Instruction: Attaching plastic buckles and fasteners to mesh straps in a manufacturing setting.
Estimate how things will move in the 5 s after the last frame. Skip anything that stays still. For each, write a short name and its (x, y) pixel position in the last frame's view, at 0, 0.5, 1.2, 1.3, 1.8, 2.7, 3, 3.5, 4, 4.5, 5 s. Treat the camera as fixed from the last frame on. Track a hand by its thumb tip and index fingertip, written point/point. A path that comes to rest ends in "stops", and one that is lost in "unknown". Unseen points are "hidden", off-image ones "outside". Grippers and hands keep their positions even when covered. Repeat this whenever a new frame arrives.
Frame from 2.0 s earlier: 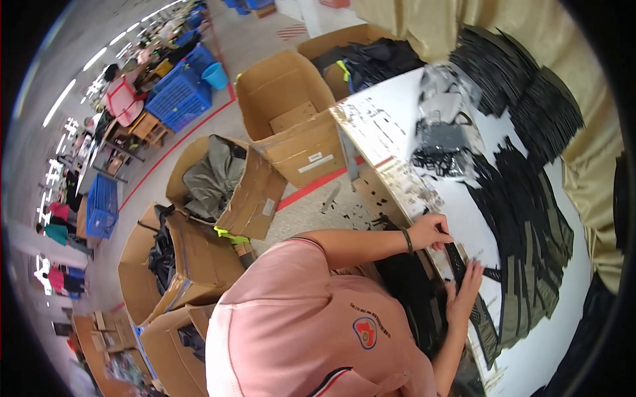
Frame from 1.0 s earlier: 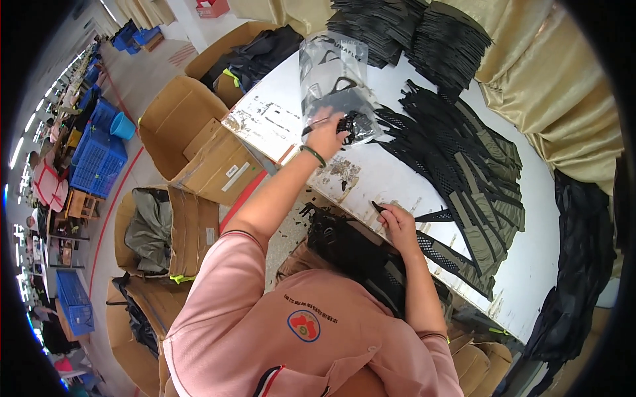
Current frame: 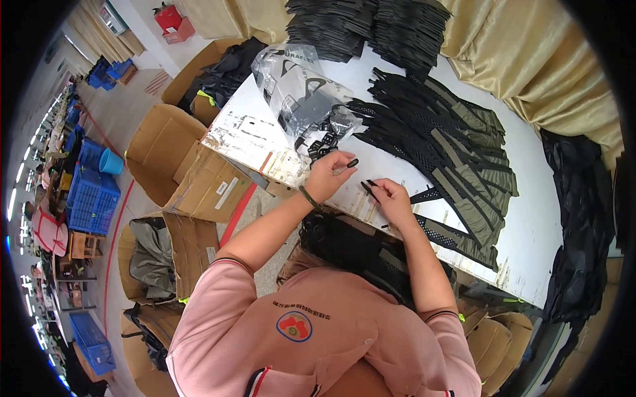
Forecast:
olive and black mesh strap: (442, 236) (452, 241) (456, 246) (456, 246) (444, 235) (451, 246) (453, 246) (448, 239) (451, 233) (457, 239) hidden
black plastic buckle: (352, 163) (362, 180) (377, 206) (377, 208) (373, 201) (401, 196) (409, 196) (406, 203) (398, 212) (397, 226) (332, 208)
left hand: (353, 171)/(351, 164) (361, 183)/(363, 180) (375, 203)/(384, 197) (375, 204)/(384, 198) (372, 198)/(379, 191) (403, 194)/(399, 194) (405, 203)/(401, 200) (398, 214)/(400, 208) (392, 228)/(394, 214) (389, 234)/(393, 227) (335, 220)/(333, 207)
right hand: (373, 189)/(369, 188) (379, 206)/(377, 204) (384, 214)/(381, 216) (384, 215)/(382, 217) (385, 210)/(384, 207) (406, 208)/(411, 200) (406, 207)/(417, 200) (399, 215)/(412, 210) (398, 216)/(409, 211) (406, 210)/(404, 209) (448, 208)/(457, 191)

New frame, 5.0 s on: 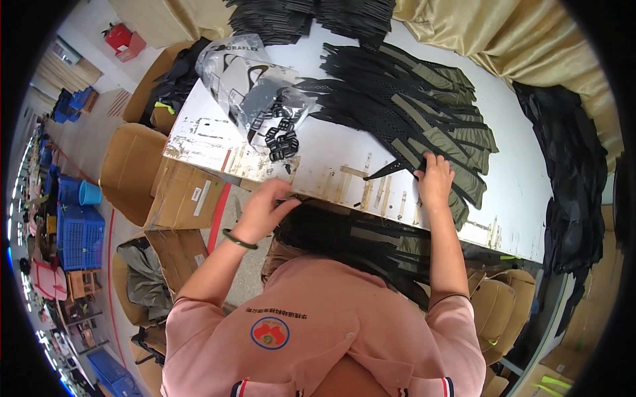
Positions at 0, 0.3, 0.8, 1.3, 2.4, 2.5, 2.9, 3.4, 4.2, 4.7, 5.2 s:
olive and black mesh strap: (429, 171) (399, 184) (408, 208) (423, 220) (435, 228) (435, 228) (435, 230) (431, 226) (432, 225) (429, 225) (428, 223)
black plastic buckle: hidden hidden hidden (292, 145) (339, 163) (344, 169) (353, 179) (351, 180) (357, 185) (360, 185) (368, 185)
left hand: (301, 208)/(297, 195) (364, 171)/(373, 174) (348, 175)/(344, 173) (300, 151)/(288, 142) (333, 159)/(337, 163) (335, 163)/(342, 168) (348, 171)/(354, 177) (346, 171)/(351, 176) (351, 172)/(352, 180) (359, 173)/(355, 174) (361, 190)/(360, 185)
right hand: (423, 174)/(429, 155) (415, 190)/(416, 181) (411, 194)/(416, 171) (349, 186)/(348, 181) (359, 182)/(357, 181) (362, 183)/(358, 181) (362, 188)/(356, 186) (362, 190)/(361, 186) (365, 191)/(362, 186) (363, 194)/(368, 187) (365, 193)/(380, 187)

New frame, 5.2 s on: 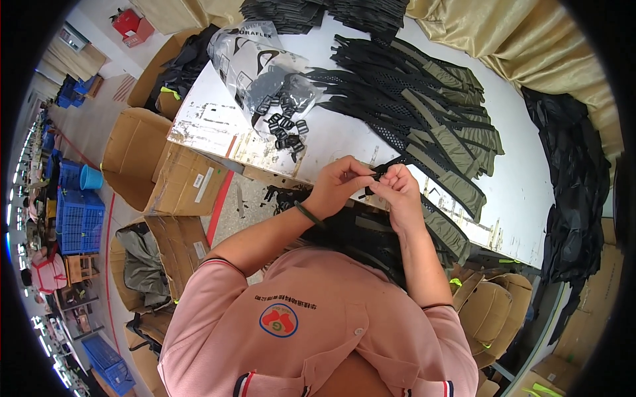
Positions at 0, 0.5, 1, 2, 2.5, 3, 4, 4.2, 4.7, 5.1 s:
olive and black mesh strap: (434, 218) (435, 219) (412, 226) hidden hidden hidden hidden hidden hidden hidden
olive and black mesh strap: (441, 175) (441, 175) (441, 175) (440, 203) (430, 204) (435, 208) (431, 205) (422, 205) (432, 222) (435, 222)
black plastic buckle: (376, 177) (374, 183) (360, 200) hidden hidden hidden hidden hidden hidden hidden
black plastic buckle: hidden hidden hidden hidden (295, 141) (342, 161) (361, 160) (363, 156) (365, 162) (370, 166)
left hand: (369, 182)/(368, 177) (372, 195)/(372, 183) (354, 208)/(353, 203) (343, 162)/(341, 162) (301, 149)/(295, 136) (337, 162)/(338, 155) (350, 170)/(355, 161) (354, 167)/(358, 159) (358, 163)/(361, 158) (365, 161)/(371, 161)
right hand: (373, 185)/(388, 180) (382, 182)/(389, 174) (382, 190)/(380, 184) (386, 176)/(389, 157) (352, 176)/(349, 171) (351, 169)/(347, 172) (365, 165)/(358, 167) (368, 162)/(364, 167) (375, 175)/(372, 166) (375, 178)/(376, 177)

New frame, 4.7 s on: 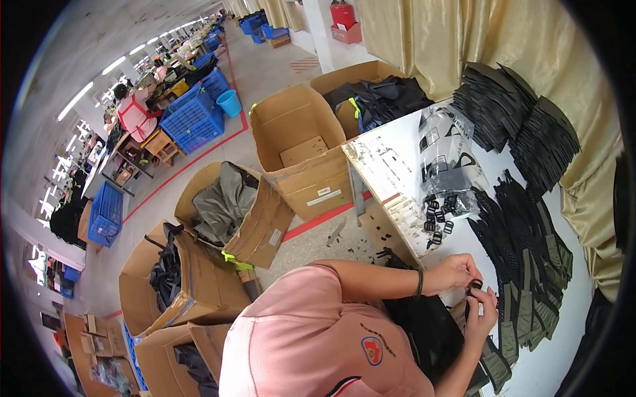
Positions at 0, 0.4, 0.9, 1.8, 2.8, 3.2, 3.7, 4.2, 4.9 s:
olive and black mesh strap: (488, 352) (488, 354) (488, 353) (489, 353) (498, 352) (450, 332) hidden hidden hidden
black plastic buckle: (475, 285) (475, 290) (476, 292) (480, 306) (475, 308) (401, 258) hidden hidden hidden
bundle of straps with buckles: (427, 332) (427, 332) (427, 332) (427, 332) (427, 332) (427, 332) (424, 339) (450, 370) hidden
left hand: (471, 282)/(476, 280) (475, 284)/(477, 287) (480, 291)/(477, 289) (473, 313)/(473, 305) (455, 325)/(462, 319) (398, 268)/(395, 263) (398, 312)/(395, 327) (424, 343)/(435, 333) (471, 362)/(483, 354)
right hand: (474, 298)/(477, 291) (472, 301)/(473, 300) (472, 308)/(476, 306) (476, 310)/(484, 314) (482, 313)/(481, 313) (433, 347)/(440, 343) (404, 336)/(427, 312) (409, 358)/(448, 328) unknown

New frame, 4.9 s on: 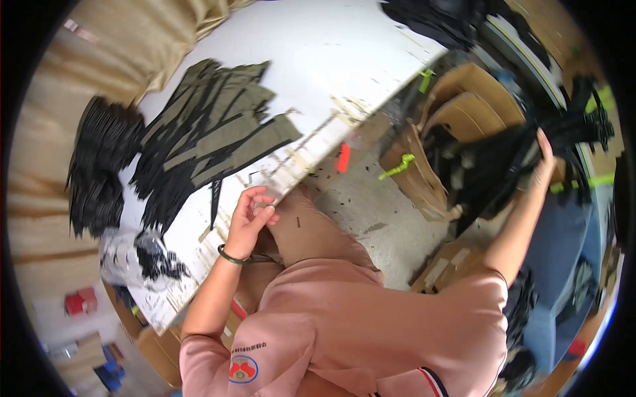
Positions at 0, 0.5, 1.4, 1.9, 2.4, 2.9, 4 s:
olive and black mesh strap: (246, 152) (246, 152) (251, 185) (266, 184) (262, 189) (269, 180) (275, 174)
black plastic buckle: hidden hidden hidden hidden hidden (188, 262) (204, 242)
left hand: (271, 210)/(265, 190) (185, 169)/(166, 160) (234, 210)/(229, 196) (222, 247)/(229, 248) (220, 248)/(228, 250) (195, 262)/(184, 263) (204, 245)/(194, 237)
right hand: (539, 133)/(538, 126) (407, 101)/(412, 88) (249, 184)/(246, 174) (287, 154)/(275, 149) (222, 237)/(225, 238) (224, 238)/(225, 234) (217, 232)/(217, 232)

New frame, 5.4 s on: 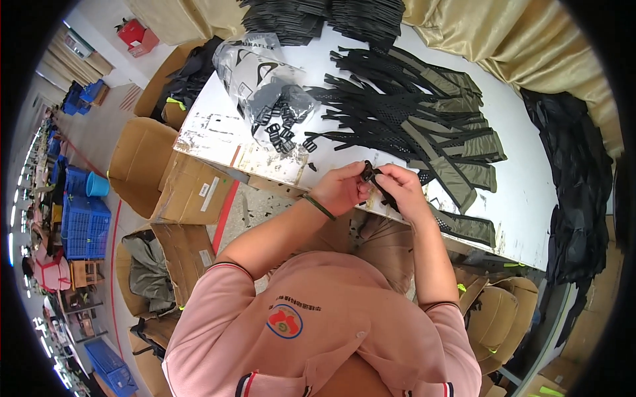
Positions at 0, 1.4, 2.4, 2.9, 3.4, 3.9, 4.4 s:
olive and black mesh strap: (447, 222) (450, 224) (449, 225) (449, 226) (448, 227) (445, 225) (434, 211)
black plastic buckle: (367, 172) (373, 182) (378, 188) (375, 192) (375, 195) (377, 184) (379, 182)
left hand: (361, 164)/(368, 171) (367, 176)/(373, 182) (370, 180)/(381, 185) (371, 179)/(372, 187) (371, 183)/(376, 189) (378, 180)/(371, 179) (371, 189)/(371, 184)
right hand: (379, 180)/(374, 177) (382, 191)/(382, 186) (383, 198)/(384, 193) (382, 202)/(385, 181) (378, 208)/(376, 190) (382, 204)/(384, 197) (372, 191)/(388, 188)

